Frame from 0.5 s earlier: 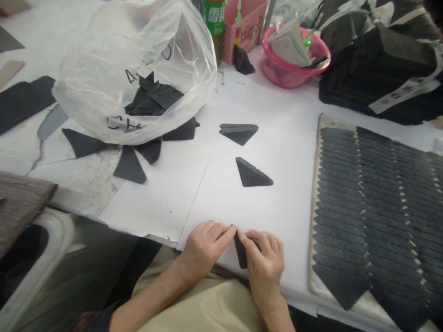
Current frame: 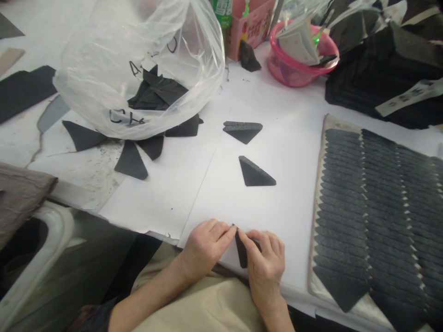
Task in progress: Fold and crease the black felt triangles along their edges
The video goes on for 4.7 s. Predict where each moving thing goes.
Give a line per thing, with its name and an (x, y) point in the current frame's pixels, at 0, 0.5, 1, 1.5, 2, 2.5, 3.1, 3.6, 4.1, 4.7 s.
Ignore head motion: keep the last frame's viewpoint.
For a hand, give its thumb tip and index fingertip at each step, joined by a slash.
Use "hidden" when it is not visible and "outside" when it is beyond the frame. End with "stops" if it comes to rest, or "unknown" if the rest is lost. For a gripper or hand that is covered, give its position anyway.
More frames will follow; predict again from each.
black felt triangle: (242, 247) (242, 248) (230, 241) (235, 245) (236, 245) (239, 247) (243, 246) (243, 243) (242, 241) (240, 238)
left hand: (228, 236)/(236, 230) (230, 236)/(237, 230) (222, 232)/(229, 226) (221, 234)/(231, 225) (224, 237)/(235, 230) (226, 241)/(239, 231) (232, 248)/(246, 238) (236, 253)/(251, 243) (242, 255)/(255, 247) (248, 260)/(259, 253)
right hand: (250, 239)/(240, 232) (248, 241)/(240, 231) (234, 230)/(229, 222) (244, 240)/(237, 233) (246, 242)/(239, 236) (254, 252)/(245, 242) (259, 258)/(252, 249) (264, 264)/(257, 253) (271, 268)/(263, 260) (271, 265)/(267, 258)

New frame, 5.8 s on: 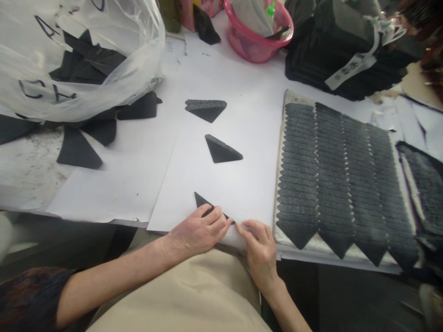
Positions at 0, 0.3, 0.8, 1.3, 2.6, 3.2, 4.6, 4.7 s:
black felt triangle: (210, 208) (209, 208) (214, 213) (220, 218) hidden hidden hidden hidden
black felt triangle: (221, 151) (221, 151) (221, 151) (221, 151) (226, 209) (221, 209) stops
left hand: (222, 229)/(233, 220) (220, 227)/(233, 220) (213, 223)/(221, 215) (216, 230)/(219, 212) (208, 203)/(213, 200) (208, 197)/(214, 190) (206, 198)/(211, 194) (206, 199)/(211, 194)
right hand: (250, 234)/(237, 226) (247, 231)/(236, 222) (236, 226)/(230, 217) (242, 198)/(239, 197) (235, 212)/(231, 204) (225, 201)/(221, 200) (223, 203)/(216, 197) (223, 203)/(216, 197)

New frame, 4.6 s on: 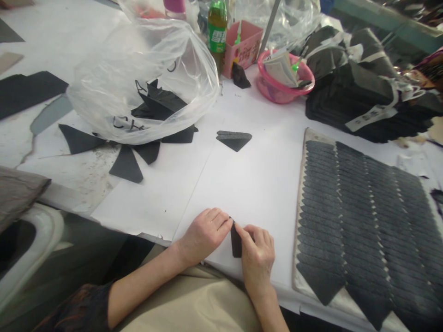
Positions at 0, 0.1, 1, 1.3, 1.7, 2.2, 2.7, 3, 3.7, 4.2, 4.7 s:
left hand: (227, 226)/(231, 222) (227, 226)/(232, 222) (223, 226)/(231, 221) (222, 228)/(232, 221) (226, 231)/(234, 224) (227, 234)/(239, 227) (232, 239)/(243, 233) (233, 241)/(245, 232) (238, 248)/(250, 240) (242, 252)/(252, 243) (245, 255)/(254, 248)
right hand: (243, 233)/(236, 225) (243, 233)/(236, 225) (239, 232)/(235, 225) (243, 235)/(237, 227) (241, 236)/(237, 228) (251, 243)/(245, 238) (250, 245)/(244, 238) (255, 250)/(249, 244) (261, 257)/(254, 250) (264, 260)/(258, 256) (264, 260)/(261, 256)

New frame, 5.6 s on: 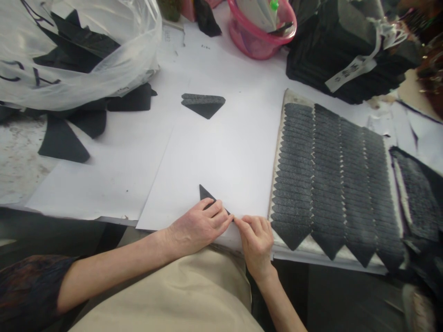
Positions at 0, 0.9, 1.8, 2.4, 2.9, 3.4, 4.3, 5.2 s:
black felt triangle: (211, 201) (211, 201) (216, 205) (213, 211) (206, 222) (204, 220) (198, 209) (103, 59)
left hand: (222, 223)/(233, 216) (222, 224)/(233, 217) (214, 225)/(221, 220) (208, 217)/(218, 210) (205, 222)/(196, 224) (202, 217)/(195, 222) (185, 201)/(182, 209) (4, 37)/(54, 70)
right hand: (241, 225)/(234, 220) (244, 230)/(235, 221) (229, 219)/(233, 220) (222, 215)/(219, 219) (224, 226)/(219, 229) (229, 217)/(224, 210) (226, 212)/(225, 219) (228, 205)/(226, 214)

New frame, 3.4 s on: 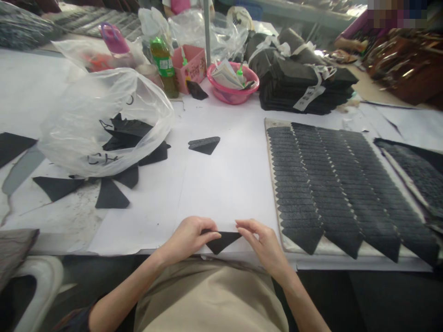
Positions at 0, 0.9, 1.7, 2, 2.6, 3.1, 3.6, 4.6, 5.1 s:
black felt triangle: (222, 241) (216, 231) (142, 138) (139, 132) stops
black felt triangle: (206, 147) (206, 147) (206, 147) (206, 147) (209, 145) (219, 174) (226, 204) (231, 230) (246, 232)
black felt triangle: (204, 141) (204, 141) (204, 141) (204, 141) (206, 140) (218, 170) (227, 197) (228, 185) (228, 185)
left hand: (220, 234)/(216, 240) (205, 222)/(203, 230) (110, 148)/(126, 155) (143, 158)/(154, 160) (209, 155)/(208, 156) (207, 178)/(210, 180) (219, 216)/(222, 213) (216, 197)/(220, 196) (214, 232)/(221, 226)
right hand: (242, 229)/(237, 225) (238, 225)/(240, 234) (239, 220)/(240, 230) (238, 221)/(239, 230) (239, 221)/(239, 229) (244, 218)/(243, 219) (236, 208)/(231, 207) (242, 237)/(235, 237) (259, 243)/(249, 239)

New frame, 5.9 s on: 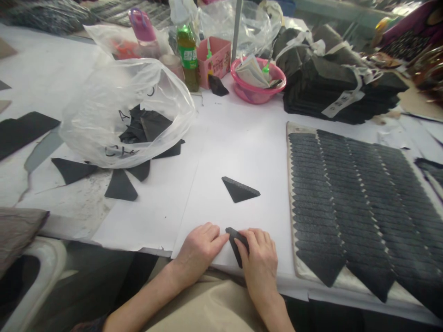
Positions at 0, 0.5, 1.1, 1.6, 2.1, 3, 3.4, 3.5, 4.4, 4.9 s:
black felt triangle: (237, 245) (236, 244) (231, 243) (231, 242) (231, 243) (231, 244) (220, 239) (221, 239) (225, 243) (226, 243)
left hand: (224, 240)/(225, 240) (225, 234)/(230, 229) (225, 238)/(229, 235) (224, 239)/(229, 234) (223, 239)/(228, 236) (222, 240)/(229, 231) (209, 232)/(217, 224) (209, 232)/(217, 224) (215, 237)/(225, 230) (216, 240)/(226, 231)
right hand: (240, 238)/(240, 235) (240, 235)/(239, 236) (239, 238)/(235, 236) (239, 238)/(234, 237) (236, 239)/(231, 234) (236, 238)/(231, 235) (225, 230)/(220, 228) (228, 231)/(222, 229) (236, 236)/(231, 234) (241, 241)/(234, 238)

